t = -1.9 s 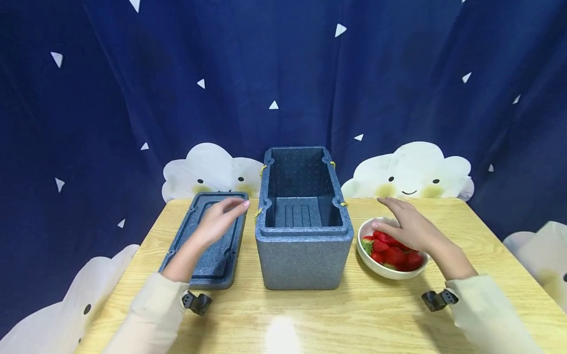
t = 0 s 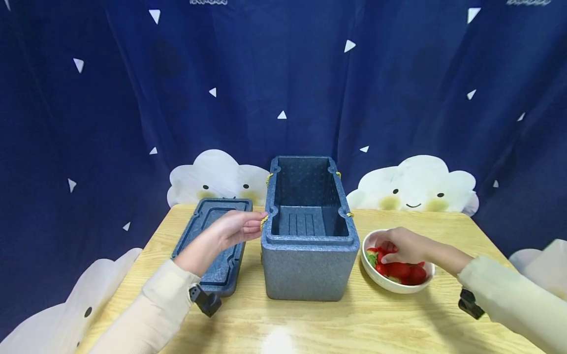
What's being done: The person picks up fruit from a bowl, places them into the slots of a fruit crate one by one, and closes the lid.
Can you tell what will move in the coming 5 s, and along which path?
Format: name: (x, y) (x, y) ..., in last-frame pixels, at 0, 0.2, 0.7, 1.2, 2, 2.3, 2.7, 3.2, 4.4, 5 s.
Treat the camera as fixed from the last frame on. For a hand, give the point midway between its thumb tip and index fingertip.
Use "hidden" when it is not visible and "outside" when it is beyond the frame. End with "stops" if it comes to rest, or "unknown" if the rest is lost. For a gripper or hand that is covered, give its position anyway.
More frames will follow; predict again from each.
small red strawberry: hidden hidden hidden (381, 256) (380, 251) (380, 241) (379, 231) (380, 216) (348, 184) (326, 168)
right hand: (378, 254) (377, 257) (380, 258) (381, 259) (380, 254) (381, 244) (382, 233) (382, 218) (350, 185) (329, 169)

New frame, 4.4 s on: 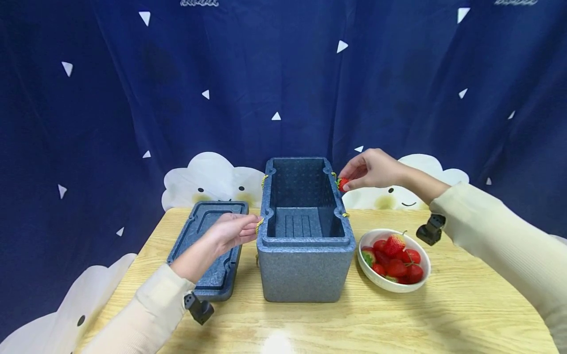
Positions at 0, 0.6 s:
small red strawberry: (343, 184) (321, 168)
right hand: (345, 185) (324, 169)

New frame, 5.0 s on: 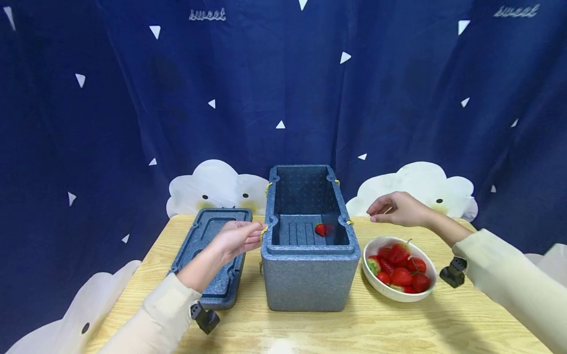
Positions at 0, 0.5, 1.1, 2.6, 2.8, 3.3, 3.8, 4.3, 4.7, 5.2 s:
plump red strawberry: (401, 277) (401, 277) (401, 277) (393, 268) (389, 263) (383, 250) (375, 231) (364, 211) (355, 197) (341, 184)
right hand: (373, 218) (388, 249) (397, 270) (396, 268) (392, 263) (386, 249) (379, 230) (367, 211) (359, 197) (346, 182)

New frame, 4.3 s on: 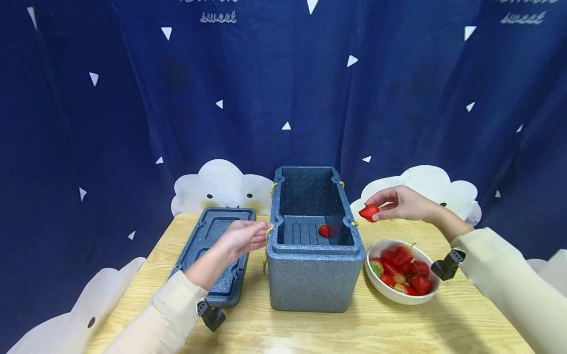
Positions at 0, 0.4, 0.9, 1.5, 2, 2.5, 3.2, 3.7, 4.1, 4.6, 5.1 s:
plump red strawberry: (369, 212) (361, 198) (347, 185) (330, 173) (309, 168) (299, 164) (301, 180) (294, 223) hidden hidden hidden
right hand: (372, 213) (364, 198) (351, 183) (333, 170) (313, 165) (303, 160) (303, 178) (306, 178) (321, 173) (358, 199) (381, 228)

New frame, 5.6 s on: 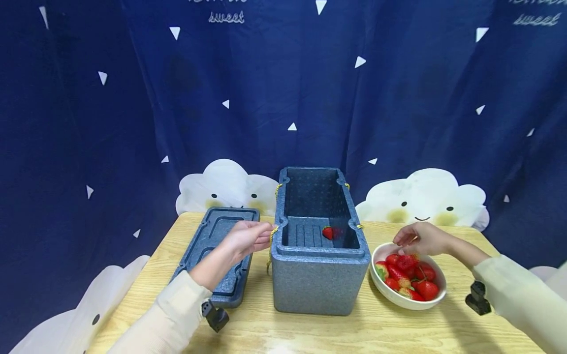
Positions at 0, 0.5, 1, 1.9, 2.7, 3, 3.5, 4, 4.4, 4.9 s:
long strawberry with pale top: (406, 263) (404, 264) (401, 263) (394, 249) (390, 238) (385, 229) (377, 215) (368, 201) (357, 192) (338, 183)
right hand: (400, 250) (408, 264) (405, 263) (401, 248) (395, 237) (390, 228) (383, 215) (374, 201) (362, 192) (344, 181)

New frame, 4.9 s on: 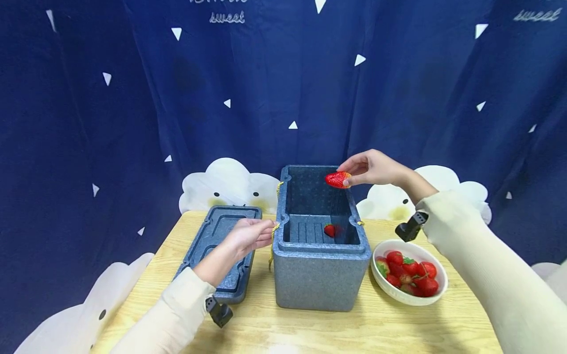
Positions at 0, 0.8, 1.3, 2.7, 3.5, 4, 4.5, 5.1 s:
long strawberry with pale top: (338, 180) (311, 171) (303, 169) (303, 235) stops
right hand: (344, 178) (317, 167) (309, 167) (318, 176) (366, 209) (383, 237) (392, 262) (401, 274)

